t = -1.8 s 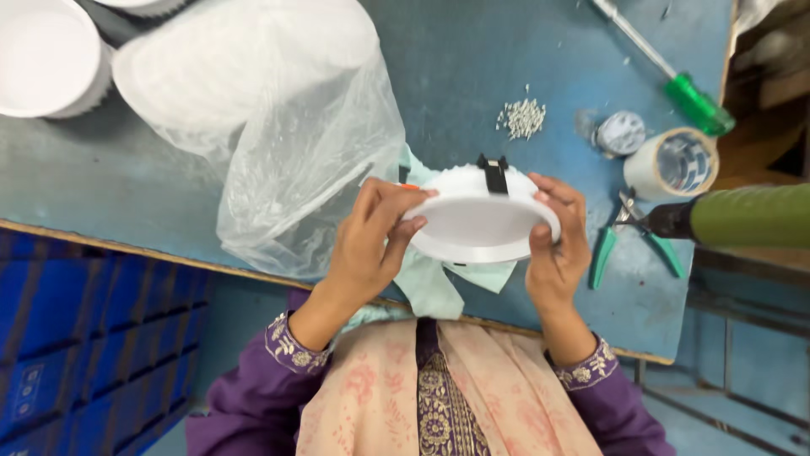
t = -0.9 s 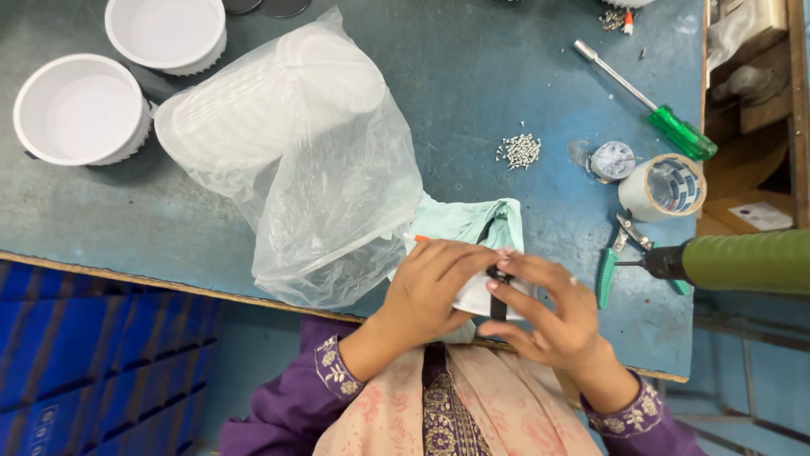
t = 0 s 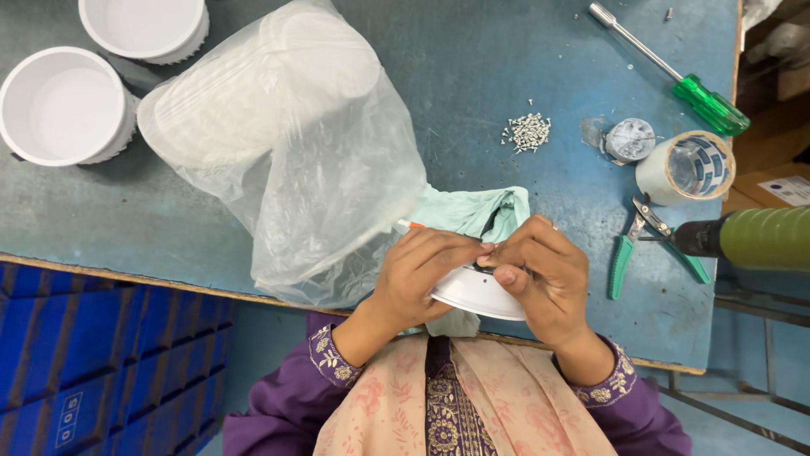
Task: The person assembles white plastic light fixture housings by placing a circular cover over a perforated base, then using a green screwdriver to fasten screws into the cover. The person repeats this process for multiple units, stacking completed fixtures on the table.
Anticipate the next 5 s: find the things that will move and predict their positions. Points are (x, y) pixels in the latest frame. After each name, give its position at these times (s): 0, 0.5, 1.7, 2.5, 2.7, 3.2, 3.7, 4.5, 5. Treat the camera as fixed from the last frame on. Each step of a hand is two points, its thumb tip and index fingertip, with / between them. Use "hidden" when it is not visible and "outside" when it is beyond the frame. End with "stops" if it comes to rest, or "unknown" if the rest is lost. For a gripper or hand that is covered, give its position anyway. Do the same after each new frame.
white light housing with cover: (481, 286) (483, 284) (486, 284) (521, 287) (521, 286) (506, 273) (507, 277) (512, 281) (516, 285)
left hand: (476, 289)/(482, 247) (482, 287)/(489, 244) (469, 283)/(490, 245) (504, 282)/(517, 248) (503, 284)/(520, 244) (482, 273)/(505, 230) (474, 274)/(508, 235) (483, 276)/(512, 239) (480, 279)/(513, 242)
right hand: (495, 273)/(490, 263) (499, 272)/(495, 259) (507, 280)/(504, 262) (556, 293)/(544, 265) (553, 291)/(544, 263) (525, 262)/(522, 243) (529, 273)/(525, 251) (540, 279)/(535, 256) (545, 285)/(539, 260)

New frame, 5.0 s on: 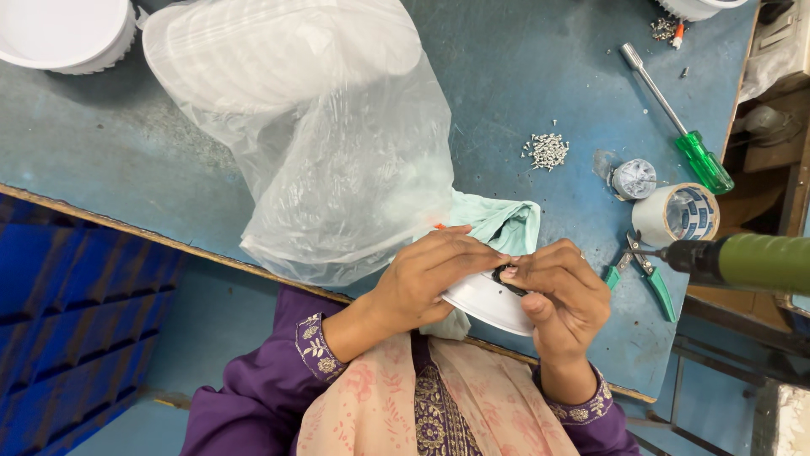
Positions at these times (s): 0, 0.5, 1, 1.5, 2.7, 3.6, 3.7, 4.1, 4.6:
left hand: (457, 286)/(497, 257) (478, 287)/(496, 259) (488, 286)/(495, 260) (470, 286)/(500, 256) (469, 283)/(503, 254) (474, 280)/(506, 250) (472, 280)/(504, 247) (463, 278)/(519, 255) (453, 287)/(514, 263)
right hand: (521, 301)/(515, 278) (520, 302)/(512, 277) (518, 309)/(510, 281) (524, 307)/(514, 277) (528, 308)/(517, 275) (532, 304)/(520, 271) (531, 302)/(520, 272) (515, 263)/(541, 249) (489, 273)/(513, 268)

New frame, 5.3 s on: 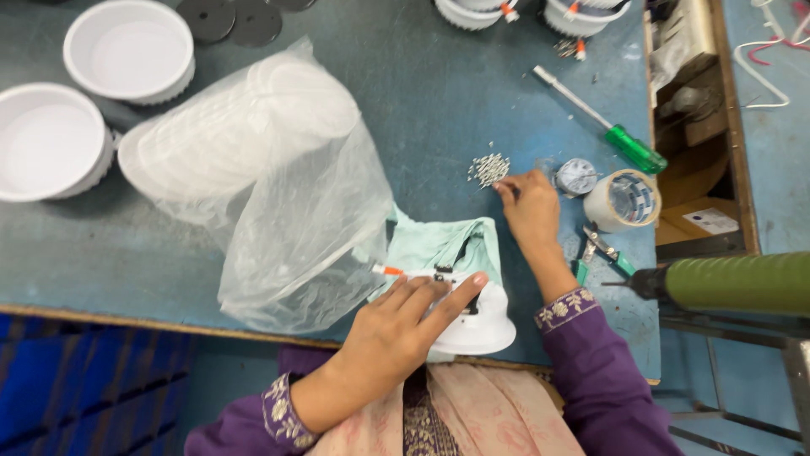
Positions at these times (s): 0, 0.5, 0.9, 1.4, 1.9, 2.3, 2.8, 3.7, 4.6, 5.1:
white light housing with cover: (466, 317) (472, 308) (476, 303) (480, 302) (479, 302) (482, 297) (483, 292) (484, 296) stops
olive green electric screwdriver: (726, 284) (726, 284) (726, 284) (726, 284) (726, 284) (726, 284) (713, 324) (690, 321) (675, 321) (670, 334)
small silver screw: hidden (506, 190) (517, 263) (496, 298) hidden hidden hidden hidden hidden hidden
left hand: (434, 314)/(477, 274) (444, 304)/(484, 259) (446, 294)/(489, 251) (467, 298)/(503, 243) (465, 297)/(501, 242) (449, 293)/(493, 240) (449, 290)/(492, 236) (457, 290)/(502, 238) (464, 295)/(506, 242) (465, 288)/(514, 244)
right hand: (496, 185)/(502, 182) (505, 191)/(511, 188) (525, 267)/(523, 262) (506, 306)/(502, 291) (502, 300)/(520, 280) (721, 339)/(765, 358) (794, 344)/(772, 298) (761, 337)/(747, 291) (749, 338)/(736, 297) (641, 300)/(659, 272)

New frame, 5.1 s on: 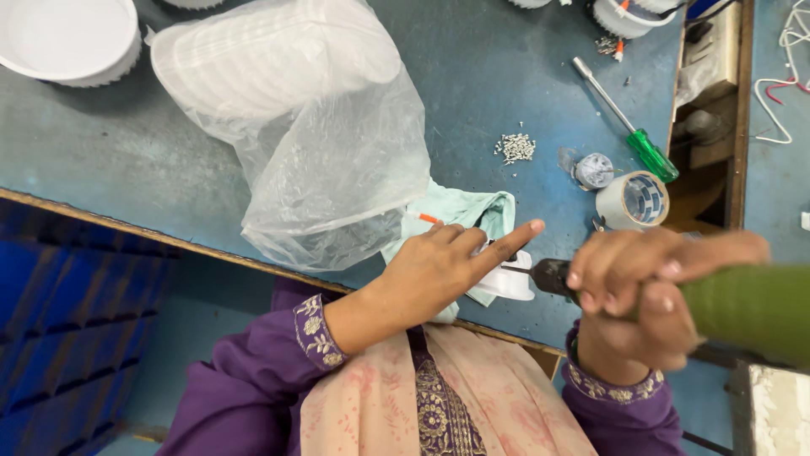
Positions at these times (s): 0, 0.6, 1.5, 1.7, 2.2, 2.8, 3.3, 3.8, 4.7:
white light housing with cover: (494, 271) (474, 187) (465, 244) (466, 245) (464, 262) (460, 271) (467, 266) stops
olive green electric screwdriver: (696, 301) (748, 204) stops
small silver screw: hidden hidden hidden hidden hidden (515, 174) (509, 178) (501, 201) (477, 266)
left hand: (473, 260)/(535, 222) (441, 194)/(388, 119) (438, 249)/(477, 214) (440, 253)/(474, 214) (442, 253)/(473, 226) (436, 269)/(476, 216) (431, 263)/(465, 210) (439, 256)/(476, 204) (467, 266)/(491, 207)
right hand: (655, 282)/(676, 260) (691, 298)/(780, 255) (481, 283)/(518, 218) (465, 280)/(497, 214) (496, 234)/(488, 228) (491, 242)/(485, 243) (511, 180)/(511, 175) (634, 175)/(633, 179) (481, 269)/(482, 261)

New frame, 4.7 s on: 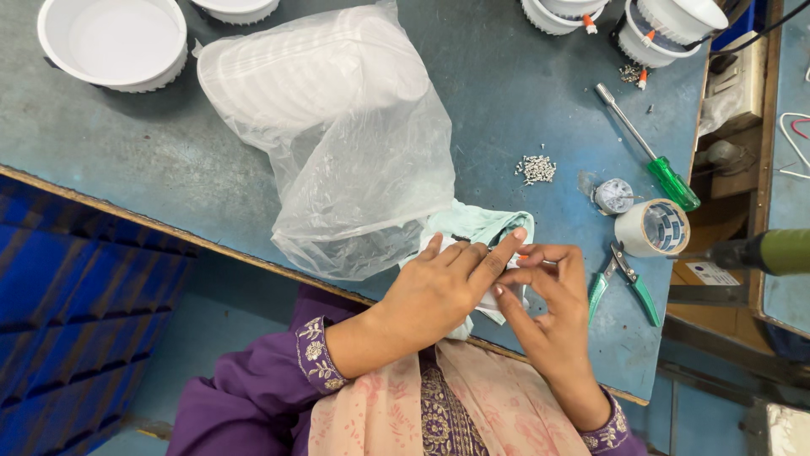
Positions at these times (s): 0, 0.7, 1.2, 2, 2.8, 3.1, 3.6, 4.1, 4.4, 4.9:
white light housing with cover: (481, 279) (487, 278) (487, 275) (491, 278) (494, 276) (489, 281) (487, 235) (365, 237) (57, 37) outside
olive green electric screwdriver: (769, 252) (769, 252) (708, 333) (674, 317) (656, 314) (649, 314) (791, 384) (735, 294) stops
left hand: (484, 285)/(513, 227) (471, 277)/(511, 227) (481, 272)/(521, 221) (485, 274)/(524, 223) (493, 278)/(532, 226) (490, 280)/(536, 232) (462, 222)/(496, 156) (316, 193)/(325, 169) (8, 60)/outside outside
right hand: (498, 288)/(500, 280) (711, 328)/(771, 332) (731, 343)/(754, 303) (662, 311)/(692, 283) (634, 302)/(673, 289) (623, 301)/(664, 287) outside (708, 274)/(763, 275) (625, 270)/(680, 271) (501, 275)/(527, 249)

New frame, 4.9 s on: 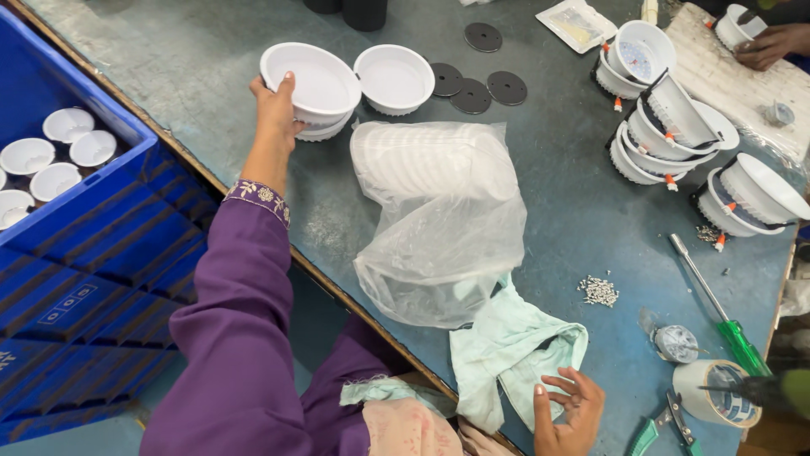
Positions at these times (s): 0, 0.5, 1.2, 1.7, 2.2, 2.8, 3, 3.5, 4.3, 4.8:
white light housing with cover: (310, 84) (302, 87) (328, 87) stops
white housing with exposed LED board: (681, 110) (681, 110) (681, 110) (674, 125) (587, 151) (580, 160) (585, 151) (518, 367) (521, 346) (526, 349)
stack of white light housings: (658, 147) (658, 147) (658, 147) (648, 161) (574, 188) (589, 191) stops
clear plastic bag of white covers: (438, 213) (438, 213) (438, 213) (438, 213) (438, 213) (438, 213) (438, 213) (438, 213) (438, 213) (442, 192)
left hand: (296, 40)/(266, 42) (289, 49)/(229, 47) (610, 198)/(641, 162) (616, 185)/(621, 161) (537, 204)/(533, 192) (531, 175)/(570, 160) (546, 169)/(552, 163) (485, 324)/(481, 324) (438, 317)/(455, 293) (440, 304)/(450, 251)
right hand: (538, 388)/(571, 369) (524, 383)/(533, 372) (504, 378)/(506, 376) (502, 378)/(503, 375) (508, 365)/(510, 363) (509, 361)/(513, 361) (511, 361)/(514, 360) (581, 389)/(560, 364) (562, 368)/(560, 356) (565, 374)/(566, 361)

